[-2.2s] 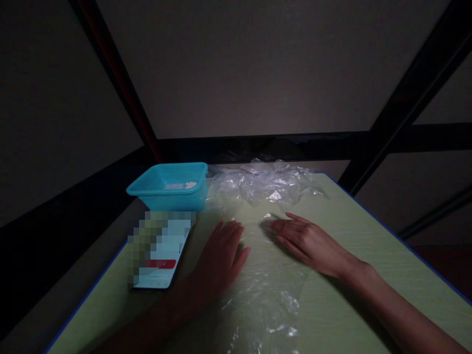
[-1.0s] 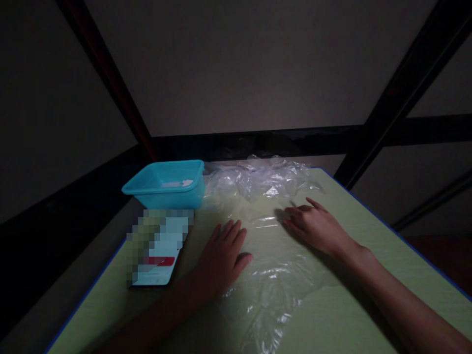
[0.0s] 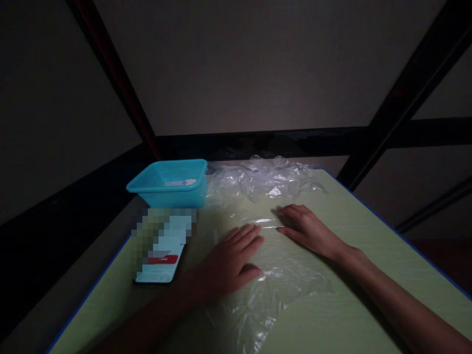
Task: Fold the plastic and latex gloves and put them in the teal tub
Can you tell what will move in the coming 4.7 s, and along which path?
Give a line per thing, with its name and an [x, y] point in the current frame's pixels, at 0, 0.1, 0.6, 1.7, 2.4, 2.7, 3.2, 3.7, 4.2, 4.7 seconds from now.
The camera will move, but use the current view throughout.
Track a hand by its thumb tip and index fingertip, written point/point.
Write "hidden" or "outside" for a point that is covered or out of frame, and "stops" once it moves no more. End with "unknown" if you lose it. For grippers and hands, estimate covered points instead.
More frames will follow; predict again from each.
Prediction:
clear plastic glove: [264, 275] [266, 279] [270, 282] [267, 285] [266, 286] [266, 287] [266, 286] [268, 287] [266, 284] [265, 273]
left hand: [256, 271]/[263, 242] [262, 286]/[271, 251] [269, 297]/[278, 259] [248, 245]/[253, 233] [245, 245]/[250, 220] [248, 250]/[258, 225] [249, 254]/[260, 228] [258, 269]/[270, 252] [256, 263]/[263, 246] [254, 255]/[262, 241]
right hand: [279, 227]/[275, 214] [277, 227]/[271, 214] [273, 233]/[268, 221] [277, 233]/[266, 224] [280, 249]/[262, 238] [291, 248]/[271, 238] [291, 240]/[276, 236] [295, 239]/[283, 230] [301, 229]/[293, 229] [297, 226]/[291, 230]

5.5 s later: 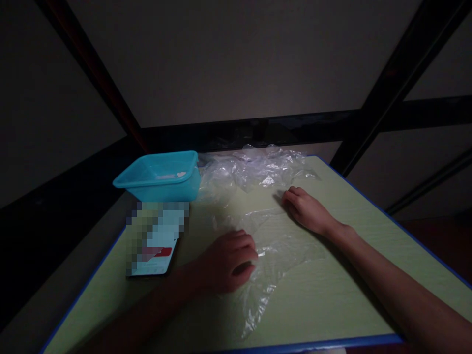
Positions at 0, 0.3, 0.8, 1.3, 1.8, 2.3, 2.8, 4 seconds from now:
left hand: [252, 264]/[254, 267] outside/[251, 304] [256, 296]/[249, 305] [250, 276]/[256, 278] [255, 300]/[262, 274] [253, 274]/[257, 279] [254, 292]/[262, 276] [247, 259]/[241, 265]
right hand: [287, 203]/[283, 208] [286, 208]/[280, 212] [273, 242]/[267, 251] [282, 277]/[273, 282] [283, 281]/[276, 276] [295, 279]/[286, 285] [299, 279]/[292, 285] [282, 277]/[285, 272]

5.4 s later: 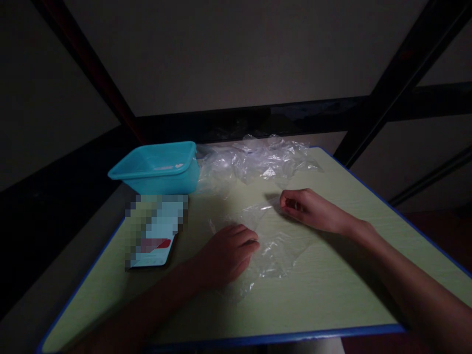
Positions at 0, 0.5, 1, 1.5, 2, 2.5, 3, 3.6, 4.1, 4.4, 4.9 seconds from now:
clear plastic glove: [263, 246] [262, 246] [266, 244] [274, 252] [273, 252] [276, 259] [276, 266] stops
left hand: [249, 251]/[258, 252] [242, 244]/[250, 246] [229, 234]/[247, 226] [224, 226]/[240, 209] [215, 216]/[225, 195] [215, 216]/[223, 192] [223, 216]/[222, 215] [229, 216]/[228, 210] [227, 217]/[235, 208] [250, 239]/[258, 221] [259, 272]/[273, 238]
right hand: [283, 208]/[284, 214] [287, 207]/[267, 204] [302, 207]/[286, 212] [306, 216]/[301, 228] [300, 217]/[282, 225] [297, 225]/[294, 241] [287, 232]/[274, 246] [288, 234]/[274, 249] [289, 235]/[275, 249] [293, 239]/[280, 255] [266, 202]/[256, 201]

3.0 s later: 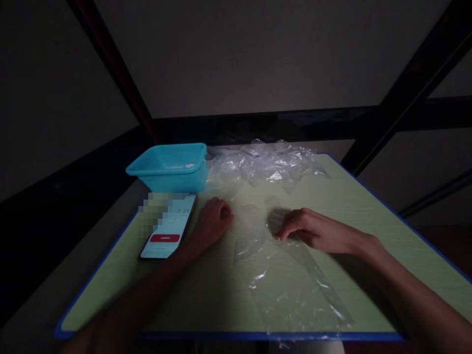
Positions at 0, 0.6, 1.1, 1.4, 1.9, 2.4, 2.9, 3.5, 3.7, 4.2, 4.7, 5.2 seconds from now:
clear plastic glove: [280, 267] [280, 270] [279, 271] [280, 271] [281, 271] [277, 265] [277, 265] [278, 265] [275, 257] [272, 249] stops
left hand: [230, 216]/[229, 215] [236, 216]/[236, 210] [234, 217]/[242, 208] [256, 239]/[264, 222] [263, 272]/[279, 240] [266, 278]/[280, 245] [265, 277]/[281, 246] [243, 225]/[254, 209] [241, 221]/[247, 204] [242, 219]/[247, 209] [255, 237]/[264, 230] [251, 230]/[260, 225]
right hand: [292, 234]/[279, 247] [293, 237]/[279, 251] [294, 237]/[280, 251] [298, 241]/[285, 257] [272, 205]/[263, 203] [255, 217]/[260, 209] [278, 190]/[275, 178] [297, 212]/[277, 203] [299, 211]/[279, 200] [279, 217]/[267, 203] [268, 217]/[260, 200] [269, 216]/[262, 203]

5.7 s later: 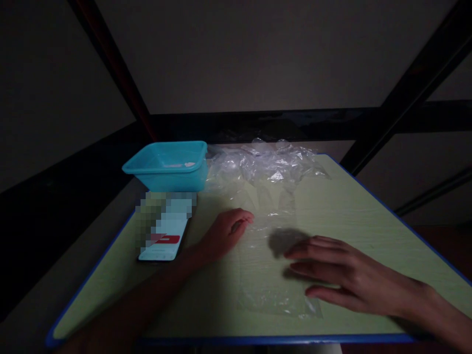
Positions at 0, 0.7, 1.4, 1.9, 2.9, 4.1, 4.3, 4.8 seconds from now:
clear plastic glove: [270, 247] [270, 246] [275, 240] [273, 239] [275, 242] [270, 227] stops
left hand: [247, 222]/[254, 224] [249, 223]/[253, 227] [262, 264]/[272, 258] [265, 264]/[269, 264] [269, 264]/[272, 270] [247, 241]/[246, 220] stops
right hand: [308, 294]/[288, 275] [328, 318]/[323, 335] [329, 285]/[314, 268] [310, 262]/[288, 247] [317, 270]/[294, 261] [298, 234]/[297, 239] [298, 233]/[297, 236] [298, 230]/[295, 219]

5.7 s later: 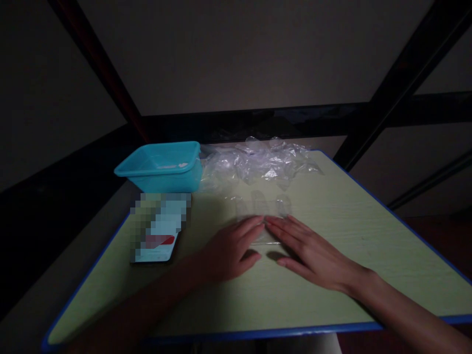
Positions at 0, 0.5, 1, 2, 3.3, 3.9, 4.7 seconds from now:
left hand: [257, 254]/[266, 228] [263, 278]/[271, 235] [255, 240]/[262, 215] [255, 230]/[248, 205] [245, 251]/[241, 246] [247, 247]/[242, 245] [240, 227]/[242, 233]
right hand: [275, 262]/[264, 226] [279, 277]/[266, 227] [281, 246]/[271, 211] [258, 242]/[254, 206] [291, 246]/[285, 246] [295, 236]/[286, 242] [295, 219]/[295, 223]

